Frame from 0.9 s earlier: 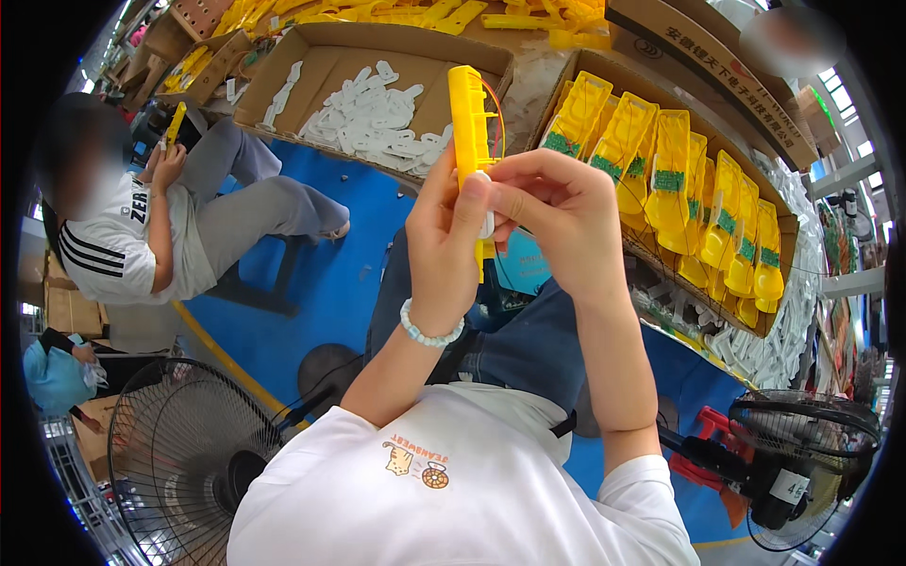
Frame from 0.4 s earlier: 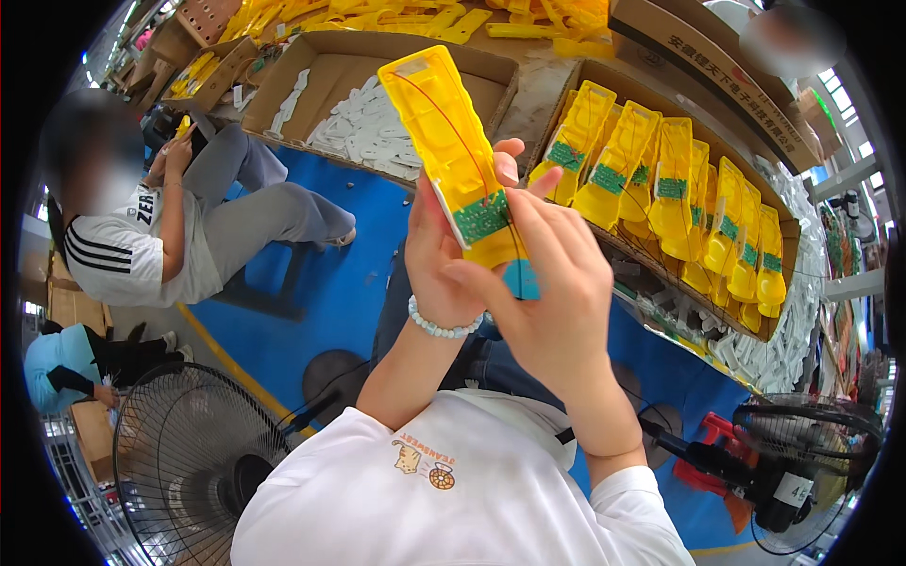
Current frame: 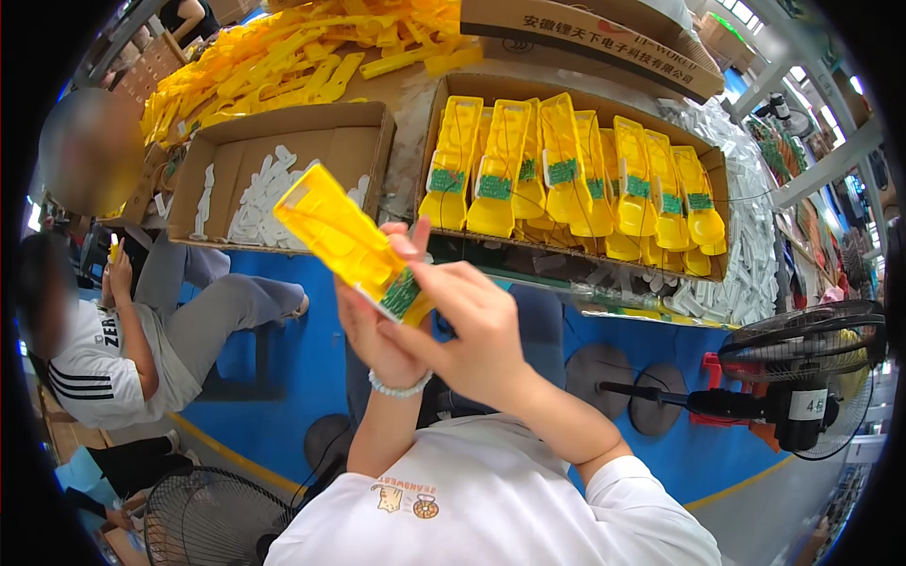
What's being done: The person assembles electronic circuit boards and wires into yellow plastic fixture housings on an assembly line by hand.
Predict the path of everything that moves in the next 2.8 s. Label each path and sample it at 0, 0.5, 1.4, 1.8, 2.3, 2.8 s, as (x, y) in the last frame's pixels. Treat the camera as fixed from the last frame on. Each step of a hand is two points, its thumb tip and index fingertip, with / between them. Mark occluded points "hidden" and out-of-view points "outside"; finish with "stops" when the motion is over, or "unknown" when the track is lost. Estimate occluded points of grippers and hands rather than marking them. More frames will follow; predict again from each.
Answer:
yellow plastic housing with green circuit board and wires: (357, 248) (384, 234) (720, 175) (697, 193) (678, 209) (713, 198)
cardboard tray of assembled yellow housings: (573, 174) (573, 174) (573, 174) (573, 174) (588, 188) (614, 146)
left hand: (338, 287)/(362, 224) (362, 266)/(420, 227) (418, 284)/(445, 253) (419, 245)/(423, 217) (425, 170)/(424, 169) (364, 106)/(386, 118)
right hand: (395, 326)/(414, 264) (418, 320)/(441, 261) (698, 246)/(739, 233) (700, 230)/(722, 217) (721, 252)/(708, 250) (778, 270)/(755, 266)

